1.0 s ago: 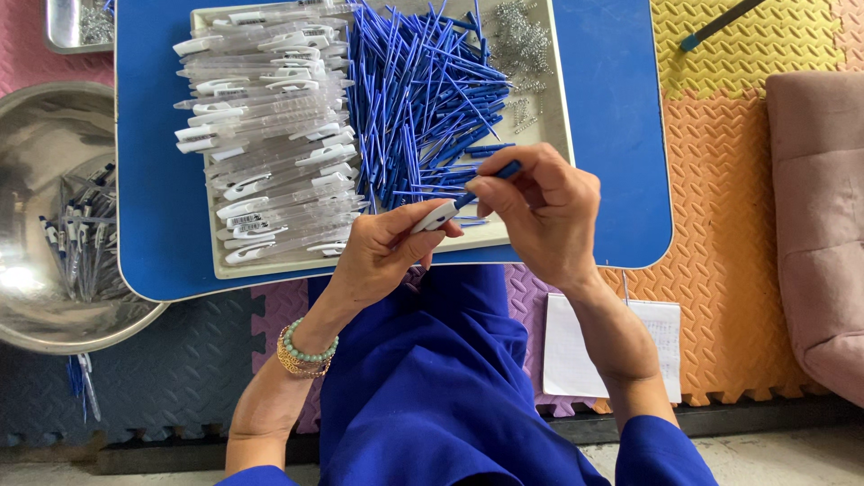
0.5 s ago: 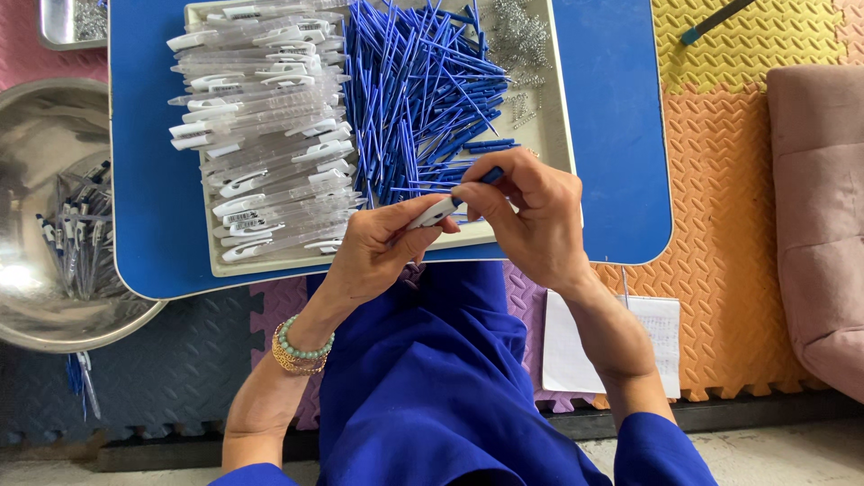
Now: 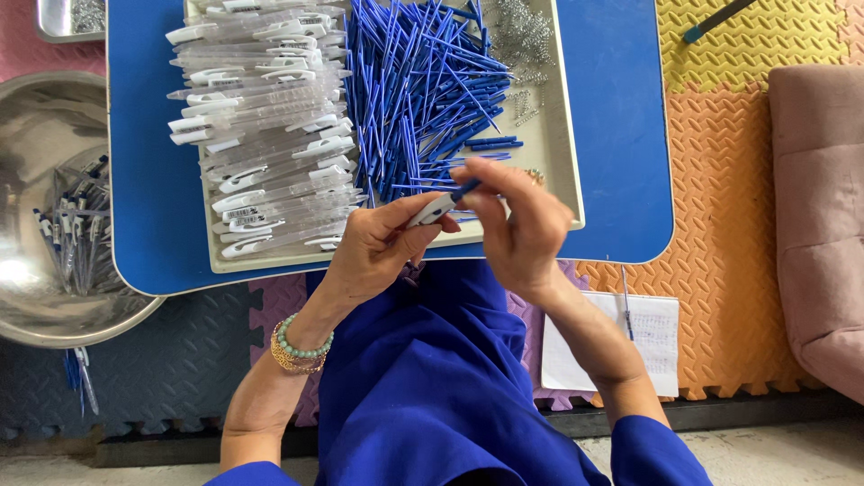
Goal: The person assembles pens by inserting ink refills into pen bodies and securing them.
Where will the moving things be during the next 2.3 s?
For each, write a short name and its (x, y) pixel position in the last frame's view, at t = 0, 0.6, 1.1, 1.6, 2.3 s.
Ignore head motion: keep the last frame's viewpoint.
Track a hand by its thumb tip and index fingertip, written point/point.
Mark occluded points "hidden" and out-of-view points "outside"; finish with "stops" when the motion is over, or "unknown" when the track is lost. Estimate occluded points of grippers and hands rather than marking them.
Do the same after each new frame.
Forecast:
right hand: (470, 196)/(471, 159) (450, 195)/(450, 193) (447, 205)/(440, 194) (466, 198)/(446, 180) (458, 195)/(463, 195)

